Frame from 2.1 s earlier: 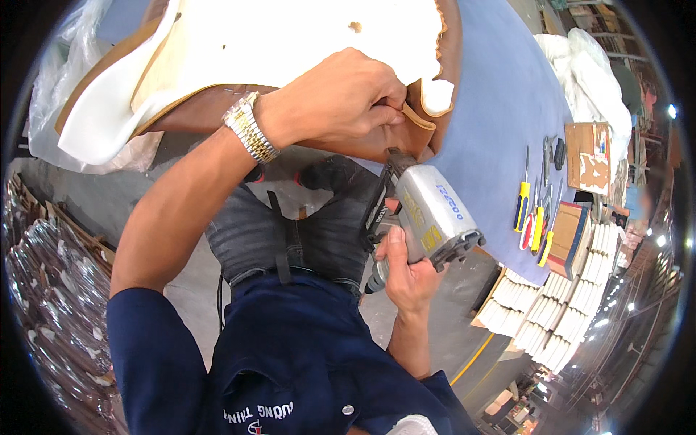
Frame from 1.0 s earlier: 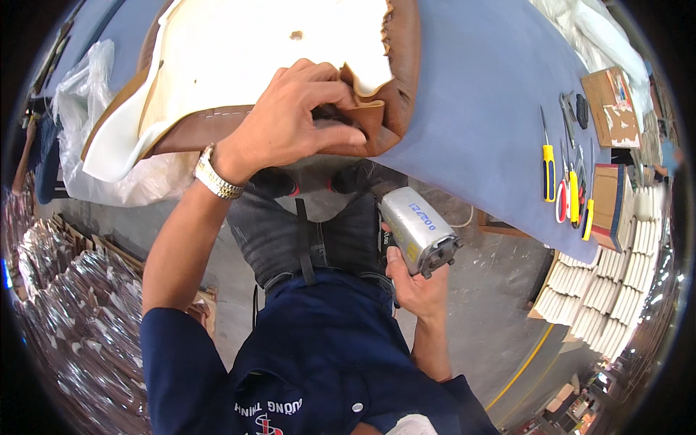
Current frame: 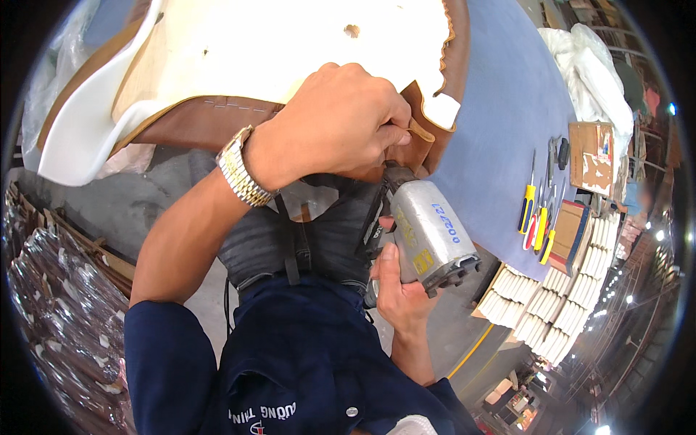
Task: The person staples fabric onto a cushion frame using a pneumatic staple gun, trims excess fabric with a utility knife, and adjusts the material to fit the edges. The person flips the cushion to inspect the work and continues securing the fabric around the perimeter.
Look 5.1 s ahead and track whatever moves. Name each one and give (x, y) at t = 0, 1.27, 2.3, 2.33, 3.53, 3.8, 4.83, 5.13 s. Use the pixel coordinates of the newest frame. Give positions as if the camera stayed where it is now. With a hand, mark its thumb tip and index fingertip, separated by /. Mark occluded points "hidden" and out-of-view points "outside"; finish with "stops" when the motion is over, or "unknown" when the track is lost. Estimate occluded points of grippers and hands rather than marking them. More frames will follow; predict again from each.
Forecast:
brown leather cushion with plywood base: (299, 38) outside (302, 0) (302, 1) outside outside outside (316, 2)
silver pneumatic staple gun: (419, 234) (499, 155) stops
yellow and blue handled screwdriver: (527, 199) (527, 199) (428, 225) (429, 225) (399, 222) (398, 222) (437, 261) (519, 275)
left hand: (398, 137)/(387, 127) (340, 142)/(316, 94) (364, 130)/(324, 106) (365, 130)/(325, 106) (338, 124)/(323, 97) (348, 117)/(336, 93) (367, 144)/(356, 109) (358, 163)/(342, 136)
right hand: (387, 247)/(409, 215) (527, 186)/(537, 178) (430, 255)/(429, 220) (432, 255)/(431, 221) (383, 241)/(397, 211) (397, 226)/(377, 212) (429, 270)/(420, 248) (500, 281)/(503, 260)

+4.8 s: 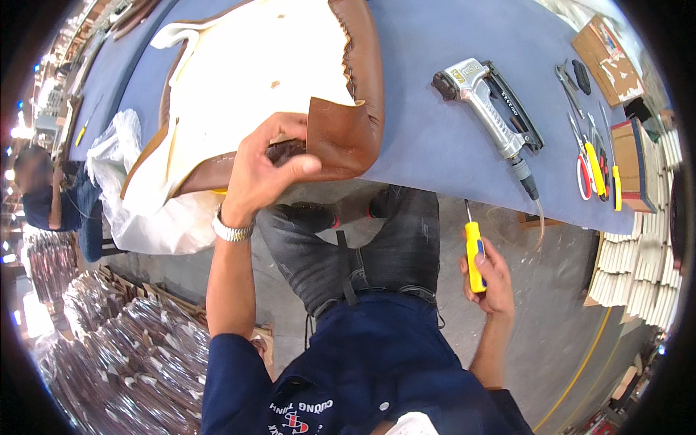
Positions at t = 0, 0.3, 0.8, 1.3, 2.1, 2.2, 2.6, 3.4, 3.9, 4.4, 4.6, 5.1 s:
brown leather cushion with plywood base: (261, 78) (262, 84) (253, 99) (260, 105) (273, 111) (276, 111) (259, 104) (263, 102) (262, 89) (264, 90) (265, 92) (269, 98)
silver pneumatic staple gun: (492, 111) (492, 111) (492, 111) (513, 169) (408, 203) (411, 200) (485, 208) (500, 124) stops
yellow and blue handled screwdriver: (473, 241) (569, 225) (508, 114) (508, 114) (508, 114) (508, 114) (508, 114) (555, 120) (483, 239) (371, 194) (375, 186) (378, 185)
left hand: (324, 158)/(312, 138) (345, 175)/(325, 160) (337, 162)/(322, 152) (332, 141)/(324, 135) (338, 137)/(335, 134) (341, 137)/(339, 135) (333, 166)/(332, 158) (331, 142)/(330, 107) (341, 127)/(324, 118) (353, 122)/(321, 116) (352, 123)/(321, 117) (356, 126)/(328, 118)
right hand: (481, 257)/(471, 238) (562, 244)/(562, 220) (506, 125)/(509, 97) (500, 184)/(507, 167) (400, 235)/(406, 202) (399, 235)/(409, 200) (482, 229)/(498, 192) (561, 134)/(568, 127) (511, 240)/(513, 190) (422, 212)/(400, 168) (429, 211)/(413, 164) (435, 216)/(412, 166)

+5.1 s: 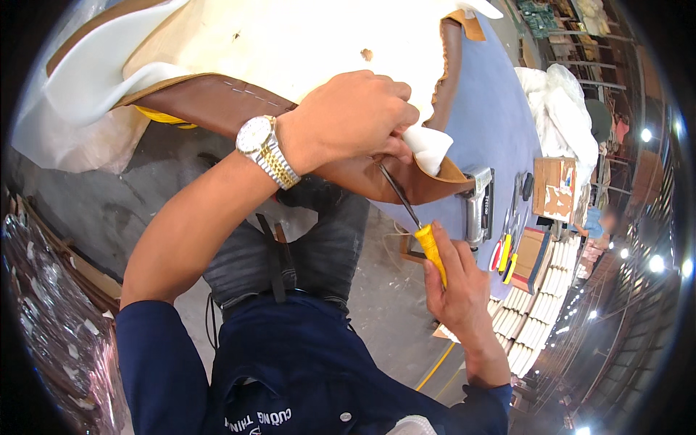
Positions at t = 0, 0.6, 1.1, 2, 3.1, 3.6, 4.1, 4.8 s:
brown leather cushion with plywood base: (318, 49) (310, 43) (310, 43) (309, 41) (314, 29) (315, 23) (315, 50) (321, 56)
yellow and blue handled screwdriver: (425, 236) (384, 239) (388, 231) (373, 232) (502, 233) (501, 227) stops
left hand: (404, 156)/(384, 129) (404, 139)/(379, 117) (413, 124)/(383, 106) (412, 133)/(384, 113) (185, 144)/(184, 130) (342, 171)/(350, 166) (331, 205)/(359, 178) (334, 202)/(356, 176)
right hand: (428, 265)/(437, 223) (388, 256)/(378, 229) (387, 253)/(394, 223) (392, 242)/(361, 215) (499, 241)/(508, 230) (392, 158)/(382, 130) (405, 203)/(405, 184) (397, 205)/(404, 198)

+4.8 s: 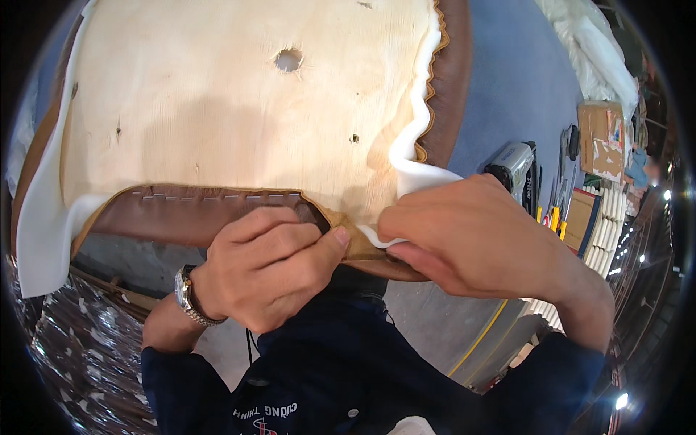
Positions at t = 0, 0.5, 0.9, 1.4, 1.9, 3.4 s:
brown leather cushion with plywood base: (250, 71) (241, 33) (258, 8) (268, 7) (251, 22) (268, 54)
silver pneumatic staple gun: (518, 177) (518, 177) (518, 177) (508, 180) (507, 180) (425, 269)
left hand: (319, 262)/(333, 238) (364, 243)/(374, 224) (414, 204)/(376, 191) (420, 211)/(385, 194) (401, 189)/(382, 178) (396, 176)/(400, 161)
right hand: (399, 251)/(409, 240) (544, 255)/(554, 229) (493, 199)/(521, 175) (487, 179)/(517, 160) (488, 182)/(517, 163) (407, 281)/(419, 248)

